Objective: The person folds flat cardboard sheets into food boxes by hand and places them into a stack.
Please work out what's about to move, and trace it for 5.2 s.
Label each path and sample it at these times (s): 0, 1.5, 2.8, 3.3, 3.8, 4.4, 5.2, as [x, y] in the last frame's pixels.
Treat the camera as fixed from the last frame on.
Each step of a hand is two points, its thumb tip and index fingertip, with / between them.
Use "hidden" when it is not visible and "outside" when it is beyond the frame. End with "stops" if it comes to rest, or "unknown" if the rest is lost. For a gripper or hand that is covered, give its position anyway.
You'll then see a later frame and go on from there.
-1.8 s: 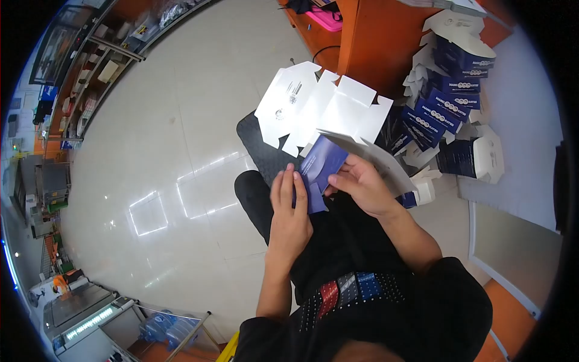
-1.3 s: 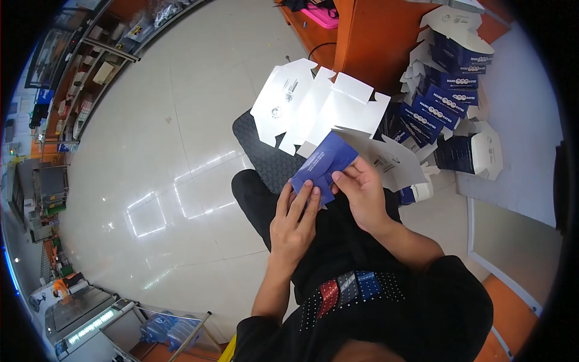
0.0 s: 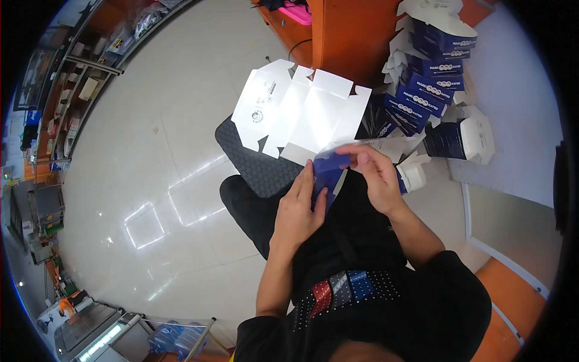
blue, orange and white cardboard food box: [348, 167] [342, 170] [421, 172] stops
blue, orange and white cardboard food box: [300, 110] [300, 110] [288, 135] [284, 137] [279, 133] [287, 130] [277, 143]
left hand: [323, 191]/[310, 160] [308, 192]/[294, 166] [259, 172]/[241, 169] [253, 175]/[244, 172] [260, 177]/[250, 173] [265, 173]/[252, 170] [295, 179]/[269, 168]
right hand: [346, 163]/[340, 147] [334, 208]/[337, 183] [365, 132]/[370, 120] [329, 138]/[333, 130] [326, 142]/[325, 130] [344, 131]/[333, 121] [303, 173]/[310, 149]

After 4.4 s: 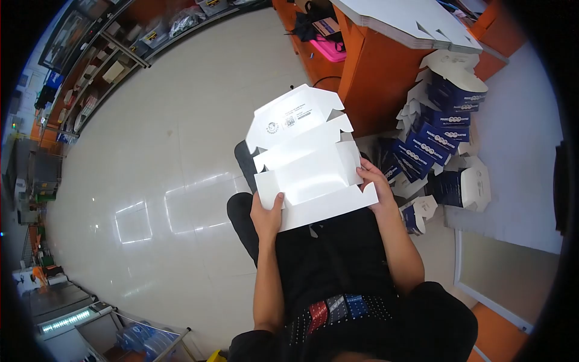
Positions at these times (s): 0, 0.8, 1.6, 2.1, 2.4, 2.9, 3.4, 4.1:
blue, orange and white cardboard food box: [306, 158] [292, 168] [291, 173] [295, 172] [295, 167] [264, 178] [238, 193] [254, 233]
left hand: [279, 195]/[266, 189] [304, 205]/[281, 190] [307, 205]/[282, 191] [310, 200]/[289, 184] [323, 173]/[317, 172] [272, 207]/[262, 186] [240, 226]/[264, 193] [310, 221]/[307, 206]
right hand: [358, 168]/[349, 157] [313, 201]/[322, 180] [313, 192]/[321, 170] [333, 219]/[337, 197] [338, 211]/[345, 190] [329, 249]/[332, 244] [326, 239]/[309, 235] [311, 254]/[312, 231]

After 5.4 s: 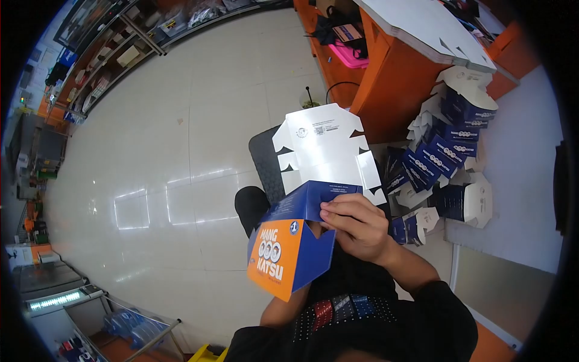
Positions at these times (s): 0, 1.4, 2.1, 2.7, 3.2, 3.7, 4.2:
blue, orange and white cardboard food box: [299, 231] [291, 236] [332, 161] [354, 189] [342, 204] [347, 212] [354, 206]
left hand: [322, 232]/[322, 209] [346, 241]/[337, 212] [291, 204]/[270, 173] [308, 226]/[309, 197] [294, 232]/[306, 218] [322, 236]/[315, 206] [331, 226]/[328, 195]
right hand: [325, 224]/[325, 215] [335, 218]/[337, 206] [373, 182]/[365, 174] [335, 187]/[333, 172] [330, 205]/[319, 201] [330, 223]/[325, 216] [357, 190]/[352, 171]

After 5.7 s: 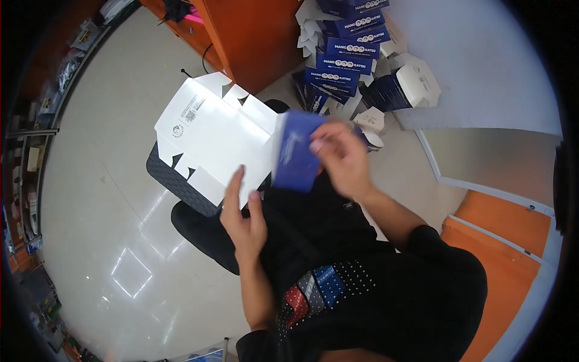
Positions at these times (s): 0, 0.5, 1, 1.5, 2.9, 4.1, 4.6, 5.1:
blue, orange and white cardboard food box: [306, 149] [371, 120] [377, 127] stops
blue, orange and white cardboard food box: [222, 138] [227, 138] [225, 144] [221, 149] [208, 153] [209, 150] [205, 141] [161, 135]
left hand: [255, 189]/[241, 171] [243, 203]/[235, 188] [219, 215]/[219, 207] [216, 212]/[211, 208] [244, 167]/[216, 150] [249, 164]/[217, 153] [230, 135]/[224, 134] [167, 168]/[154, 155]
right hand: [313, 148]/[312, 139] [376, 119]/[370, 111] [274, 136]/[274, 132] [273, 149]/[275, 130] [225, 157]/[225, 128] [259, 176]/[253, 148] [266, 155]/[266, 123] [242, 181]/[216, 174]

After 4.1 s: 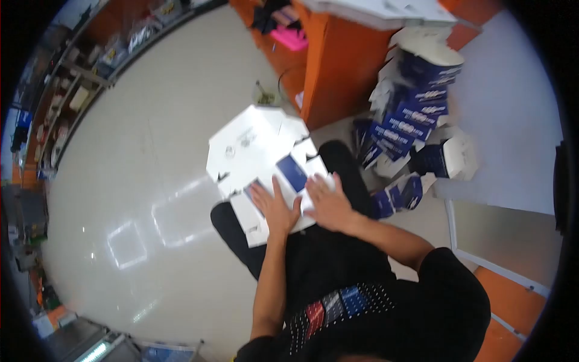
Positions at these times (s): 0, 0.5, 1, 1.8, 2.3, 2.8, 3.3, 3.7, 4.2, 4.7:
blue, orange and white cardboard food box: [262, 172] [265, 164] [239, 159] [220, 219] [257, 201] [266, 202] [271, 231] [279, 228] [296, 192] [303, 183]
left hand: [299, 199]/[272, 179] [292, 168]/[284, 164] [251, 199]/[238, 180] [264, 230]/[285, 214] [316, 203]/[316, 195] [294, 199]/[300, 187] [291, 218]/[295, 202] [274, 219]/[289, 193] [277, 224]/[229, 223] [272, 220]/[227, 210]
right hand: [306, 214]/[308, 186] [320, 198]/[329, 170] [314, 230]/[300, 222] [303, 227]/[294, 219] [314, 259]/[305, 254] [311, 223]/[306, 206] [309, 230]/[300, 217] [307, 234]/[302, 212] [357, 161]/[350, 156] [363, 177]/[348, 172]

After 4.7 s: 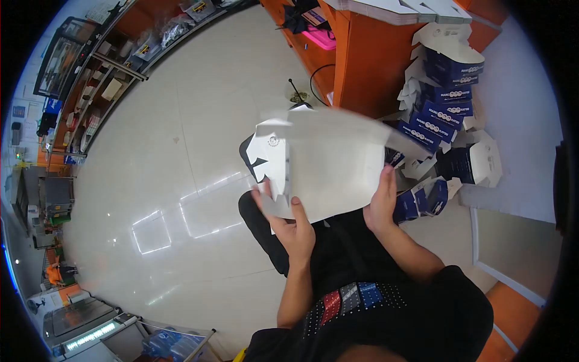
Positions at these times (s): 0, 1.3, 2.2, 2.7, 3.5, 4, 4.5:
blue, orange and white cardboard food box: [330, 167] [354, 182] [352, 177] [355, 180] [386, 183] [447, 171] [443, 177]
blue, orange and white cardboard food box: [270, 158] [270, 158] [270, 158] [270, 158] [270, 158] [306, 169] [303, 168]
left hand: [298, 200]/[257, 187] [318, 212]/[317, 196] [332, 199]/[319, 177] [326, 203]/[317, 180] [341, 201]/[332, 179] [280, 205]/[262, 197] [276, 206]/[263, 199]
right hand: [387, 167]/[374, 163] [332, 194]/[331, 187] [352, 172]/[350, 150] [352, 190]/[346, 183] [358, 200]/[361, 192] [444, 168]/[449, 160] [344, 179]/[352, 160]

